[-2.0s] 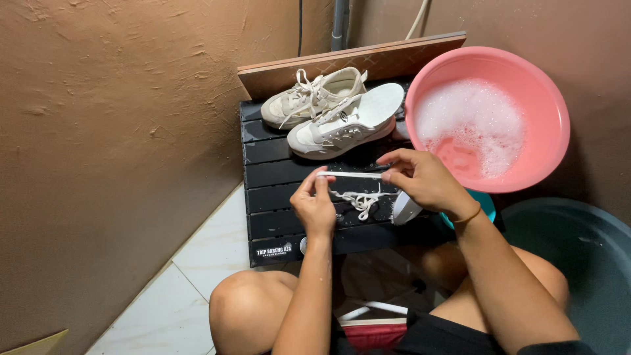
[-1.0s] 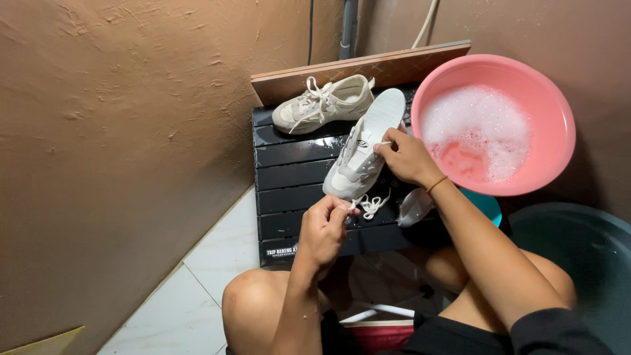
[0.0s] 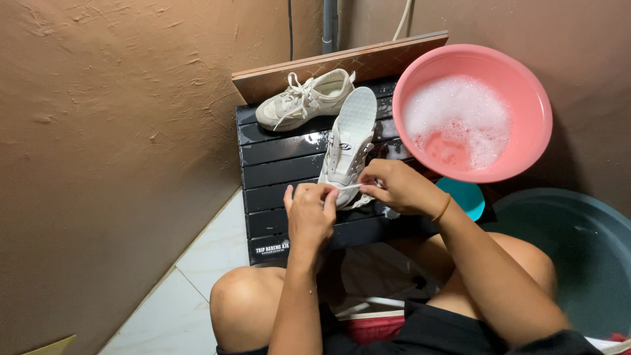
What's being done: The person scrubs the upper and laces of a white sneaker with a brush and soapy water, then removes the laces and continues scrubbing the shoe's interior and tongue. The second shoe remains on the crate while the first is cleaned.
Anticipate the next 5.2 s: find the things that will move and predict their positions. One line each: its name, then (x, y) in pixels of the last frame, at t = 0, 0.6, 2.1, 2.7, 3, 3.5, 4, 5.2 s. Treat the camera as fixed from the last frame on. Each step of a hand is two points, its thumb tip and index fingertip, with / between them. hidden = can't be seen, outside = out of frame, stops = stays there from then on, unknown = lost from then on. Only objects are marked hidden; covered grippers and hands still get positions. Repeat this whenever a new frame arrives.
loose white shoelace: (351, 192) (347, 168) (361, 202) (360, 201) (360, 202) (353, 196) (357, 197) (351, 210)
left hand: (338, 192)/(335, 193) (306, 172)/(308, 170) (344, 178)/(345, 159) (351, 165)/(357, 159) (350, 164)/(350, 163) (366, 191)/(362, 190) (349, 181)/(338, 168) (346, 199)/(339, 199)
right hand: (360, 190)/(364, 187) (378, 169)/(376, 166) (362, 168)/(361, 173) (362, 164)/(359, 164) (360, 168)/(359, 164) (356, 171)/(360, 182) (358, 219)/(368, 226) (352, 184)/(355, 181)

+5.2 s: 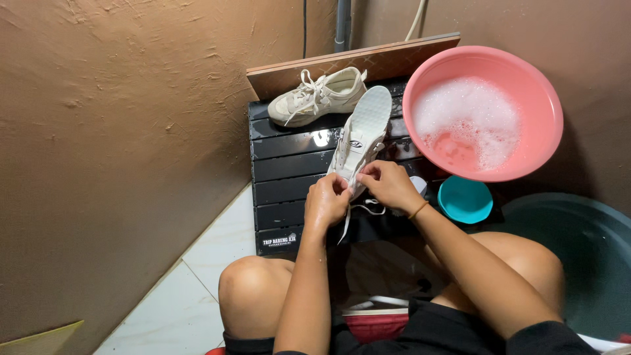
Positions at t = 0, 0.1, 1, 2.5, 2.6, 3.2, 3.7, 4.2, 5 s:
loose white shoelace: (357, 203) (357, 204) (363, 205) (370, 201) (369, 203) (369, 197) (372, 195) (366, 189) (376, 199)
left hand: (352, 192)/(346, 191) (352, 194)/(347, 195) (355, 199)/(345, 201) (353, 176)/(345, 182) (352, 184)/(346, 189) (366, 203)/(359, 206) (366, 203)/(365, 203) (365, 182)/(364, 185) (366, 178)/(355, 173)
right hand: (359, 178)/(361, 175) (356, 176)/(359, 178) (366, 174)/(370, 160) (371, 178)/(366, 168) (372, 179)/(365, 163) (373, 160)/(375, 142) (382, 157)/(382, 139) (374, 163)/(370, 145) (372, 179)/(371, 175)

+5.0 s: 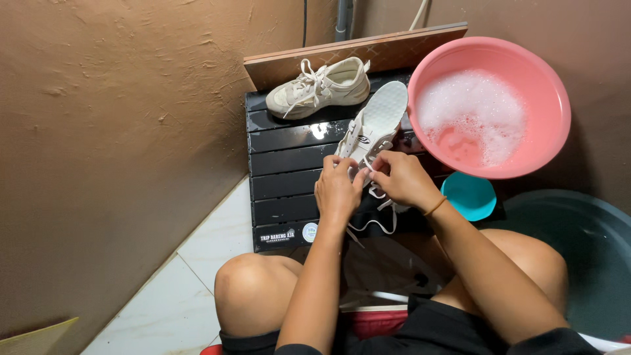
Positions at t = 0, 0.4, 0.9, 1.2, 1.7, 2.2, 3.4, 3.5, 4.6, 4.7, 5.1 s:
loose white shoelace: (378, 195) (375, 193) (369, 200) (374, 199) (392, 177) (384, 171) (382, 168) (374, 164) (359, 158) (360, 159) (365, 160)
left hand: (368, 173)/(356, 168) (373, 171)/(356, 169) (361, 167)/(352, 168) (357, 170)/(349, 166) (382, 177)/(377, 140) (357, 168)/(359, 171) (353, 173)/(367, 153) (352, 173)/(363, 155) (357, 165)/(365, 158) (356, 163)/(360, 157) (360, 166)/(358, 157)
right hand: (374, 174)/(373, 171) (378, 164)/(376, 167) (369, 187)/(373, 190) (371, 180)/(387, 159) (383, 179)/(385, 155) (384, 148)/(386, 143) (377, 165)/(379, 160) (372, 170)/(369, 164) (372, 158)/(374, 154) (370, 159)/(371, 155) (367, 162)/(367, 158)

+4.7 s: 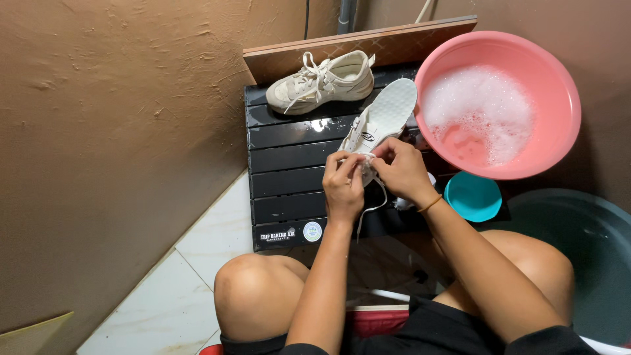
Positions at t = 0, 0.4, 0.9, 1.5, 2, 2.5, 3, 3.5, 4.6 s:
white sneaker with protruding insole: (370, 136) (372, 135) (371, 136) (371, 137) (368, 137) (367, 137) (359, 138) (326, 140) (299, 150)
off-white laced sneaker: (319, 84) (319, 84) (319, 84) (319, 84) (319, 84) (319, 84) (319, 84) (319, 84) (348, 113)
loose white shoelace: (369, 167) (378, 166) (377, 168) (363, 160) (349, 155) (346, 153) (304, 190) stops
left hand: (358, 164)/(362, 158) (362, 166)/(360, 158) (364, 166)/(351, 153) (334, 164)/(331, 157) (337, 162)/(331, 156) (325, 157)/(313, 157) (361, 191)/(332, 150) (340, 182)/(300, 159) (319, 189)/(280, 173)
right hand: (373, 159)/(373, 155) (370, 163)/(369, 158) (375, 169)/(375, 164) (369, 161)/(372, 155) (359, 157)/(363, 147) (359, 163)/(359, 154) (371, 175)/(383, 131) (370, 132)/(367, 103) (356, 135)/(375, 133)

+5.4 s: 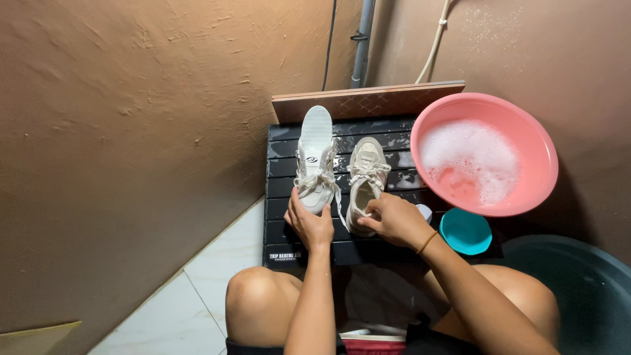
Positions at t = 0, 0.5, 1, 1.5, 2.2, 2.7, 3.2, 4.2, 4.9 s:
white sneaker with protruding insole: (315, 163) (323, 161) (324, 153) (325, 133) (326, 122) stops
off-white laced sneaker: (367, 185) (365, 192) (366, 187) (365, 196) (355, 194) (348, 202) (356, 213) (360, 199) (357, 198)
left hand: (328, 208)/(294, 188) (342, 208)/(306, 188) (301, 189)/(284, 191) (333, 161)/(336, 149) (328, 171)/(321, 156) (337, 203)/(329, 184) (331, 223)/(322, 202) (351, 211)/(348, 206) (295, 185)/(291, 186)
right hand: (362, 221)/(369, 215) (366, 226)/(367, 229) (366, 226)/(371, 229) (372, 250)/(374, 239) (386, 227)/(386, 219) (356, 217)/(358, 189) (374, 196)/(383, 179) (374, 213)/(381, 189) (437, 171)/(432, 167)

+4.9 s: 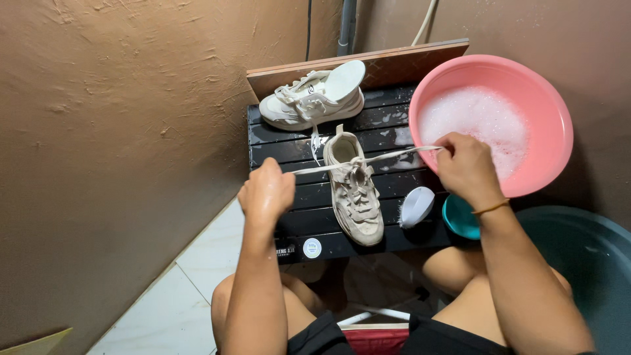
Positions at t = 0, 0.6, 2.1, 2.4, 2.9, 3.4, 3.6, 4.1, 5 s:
left hand: (282, 179)/(278, 179) (332, 196)/(328, 194) (326, 168)/(321, 150) (281, 159)/(274, 157) (331, 186)/(321, 161) (351, 210)/(354, 173) (350, 211)/(356, 173) (353, 217)/(361, 174) (355, 204)/(361, 173)
right hand: (441, 151)/(435, 147) (409, 154)/(406, 154) (373, 167)/(375, 151) (407, 137)/(412, 122) (398, 163)/(392, 148) (364, 188)/(366, 190) (365, 195)/(366, 199) (370, 186)/(372, 186) (368, 183)/(375, 186)

